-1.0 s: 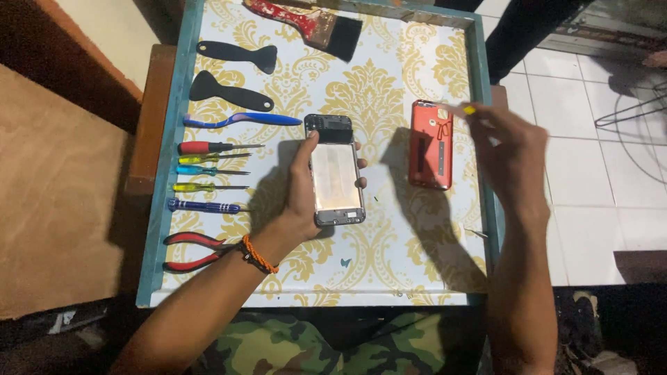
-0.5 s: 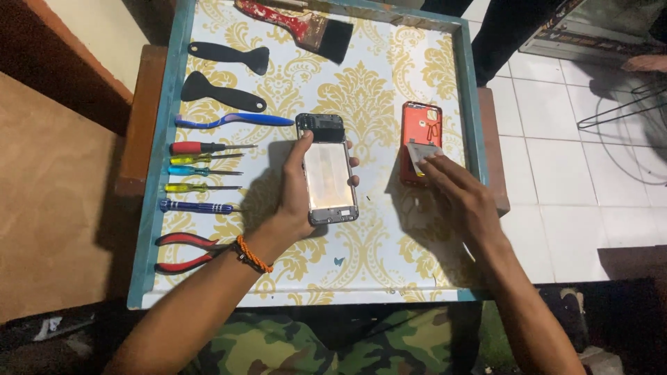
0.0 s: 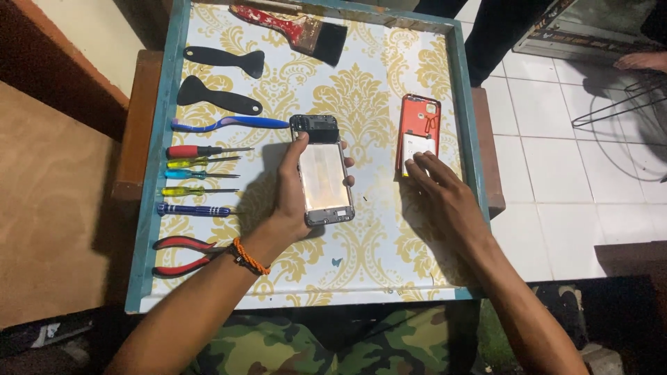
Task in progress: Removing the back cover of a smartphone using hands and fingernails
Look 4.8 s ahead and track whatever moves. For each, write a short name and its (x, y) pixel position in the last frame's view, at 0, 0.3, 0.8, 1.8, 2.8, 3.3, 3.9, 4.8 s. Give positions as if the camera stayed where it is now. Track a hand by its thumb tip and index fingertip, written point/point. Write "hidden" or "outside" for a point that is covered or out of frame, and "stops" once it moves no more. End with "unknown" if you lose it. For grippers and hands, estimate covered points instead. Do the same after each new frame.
opened black smartphone: (322, 170) (323, 170) (323, 171) (326, 172) (333, 171) (335, 170) (333, 170) (344, 167)
red phone back cover: (419, 139) (423, 135) (427, 130) stops
white and yellow phone battery: (419, 154) (424, 146) (426, 143) (426, 137) (430, 144) stops
left hand: (307, 137)/(344, 146) (308, 136)/(345, 146) (312, 139)/(345, 148) (321, 147)/(346, 151) (310, 135)/(345, 140) (332, 151)/(339, 146) (333, 157)/(334, 154) (339, 160)/(344, 150)
right hand: (423, 186)/(407, 166) (422, 172)/(415, 155) (425, 173)/(415, 153) (404, 140)/(445, 113) (345, 148)/(344, 136) (351, 161)/(344, 153) (386, 120)/(378, 118) (236, 174)/(236, 171)

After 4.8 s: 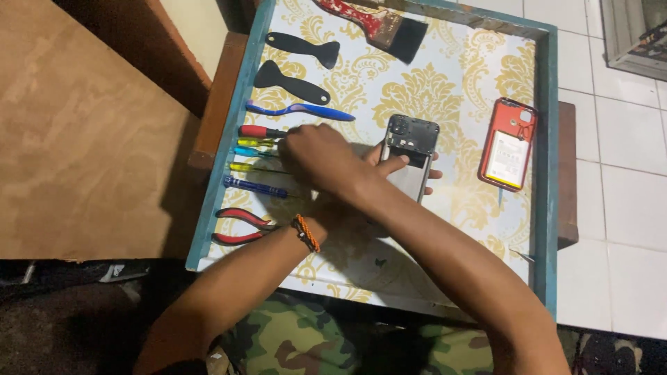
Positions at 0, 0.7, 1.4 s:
teal-handled screwdriver: (256, 152) (254, 155) (438, 148)
right hand: (297, 161)/(297, 159) (288, 158)/(286, 150) (456, 107)/(447, 100)

